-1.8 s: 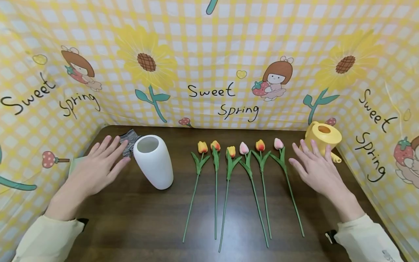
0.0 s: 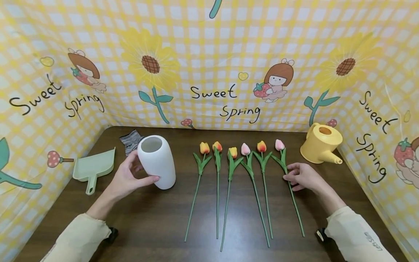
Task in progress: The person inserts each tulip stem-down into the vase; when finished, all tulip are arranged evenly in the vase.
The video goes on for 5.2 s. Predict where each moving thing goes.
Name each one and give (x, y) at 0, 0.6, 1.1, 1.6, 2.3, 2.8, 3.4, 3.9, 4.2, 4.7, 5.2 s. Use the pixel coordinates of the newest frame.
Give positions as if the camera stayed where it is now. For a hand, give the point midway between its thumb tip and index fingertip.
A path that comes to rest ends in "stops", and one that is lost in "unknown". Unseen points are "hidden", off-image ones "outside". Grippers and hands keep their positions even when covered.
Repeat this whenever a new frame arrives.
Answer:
pink tulip: (286, 172) (290, 174) (284, 160) (261, 141) (228, 94) (194, 87) (159, 108) (150, 123) (147, 126) (147, 129) (142, 144)
right hand: (276, 172) (281, 176) (277, 164) (252, 147) (212, 107) (182, 94) (151, 116) (144, 127) (142, 130) (141, 132) (145, 130)

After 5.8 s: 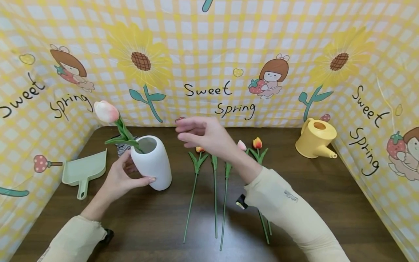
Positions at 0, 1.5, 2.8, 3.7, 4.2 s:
orange-yellow tulip: (259, 162) (260, 169) (262, 168) (264, 171) (266, 151)
right hand: (172, 131) (252, 169) (254, 171) (259, 174) (259, 157)

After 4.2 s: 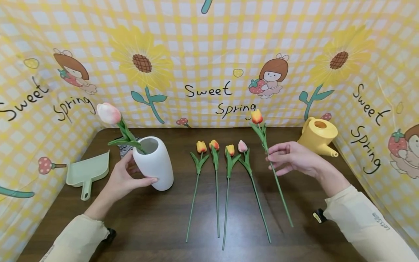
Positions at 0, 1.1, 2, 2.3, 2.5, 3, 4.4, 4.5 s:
orange-yellow tulip: (266, 150) (220, 130) (211, 83) (201, 81) (189, 86) (160, 105) (141, 139) (142, 139)
right hand: (260, 157) (211, 137) (198, 95) (188, 92) (177, 96) (153, 113) (139, 132) (140, 133)

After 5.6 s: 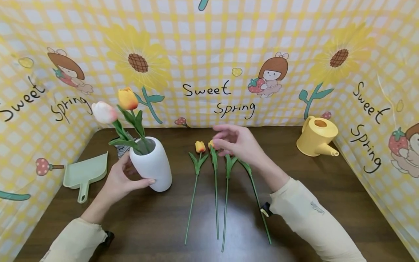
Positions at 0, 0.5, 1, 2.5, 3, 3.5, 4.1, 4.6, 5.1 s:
pink tulip: (250, 174) (250, 174) (250, 174) (251, 174) (254, 172) (255, 163) (252, 128) (236, 96) (194, 96)
right hand: (206, 136) (243, 155) (247, 172) (244, 181) (248, 176) (248, 164) (240, 138) (217, 106) (176, 108)

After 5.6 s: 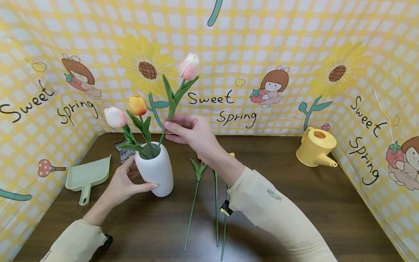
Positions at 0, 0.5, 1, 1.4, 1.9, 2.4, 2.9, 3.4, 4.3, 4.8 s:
pink tulip: (170, 116) (163, 127) (158, 133) (155, 144) stops
yellow tulip: (228, 189) (228, 189) (228, 189) (228, 189) (228, 189) (228, 189) (230, 185) (230, 184) (230, 182) (236, 175)
right hand: (159, 124) (154, 130) (153, 132) (158, 133) (194, 134) (219, 159) (222, 183) (221, 187) (221, 187) (226, 180)

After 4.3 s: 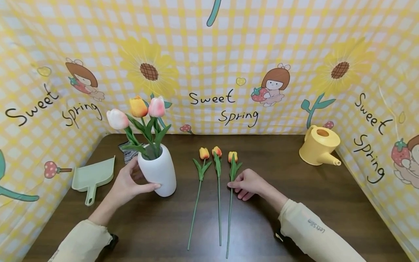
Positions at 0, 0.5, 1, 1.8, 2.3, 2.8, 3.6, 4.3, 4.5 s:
yellow tulip: (232, 181) (237, 174) (238, 157) (242, 115) (219, 109) (194, 116) (172, 130) (168, 136) (169, 136)
right hand: (224, 186) (229, 180) (229, 162) (222, 121) (200, 114) (179, 124) (161, 134) (160, 139) (161, 139)

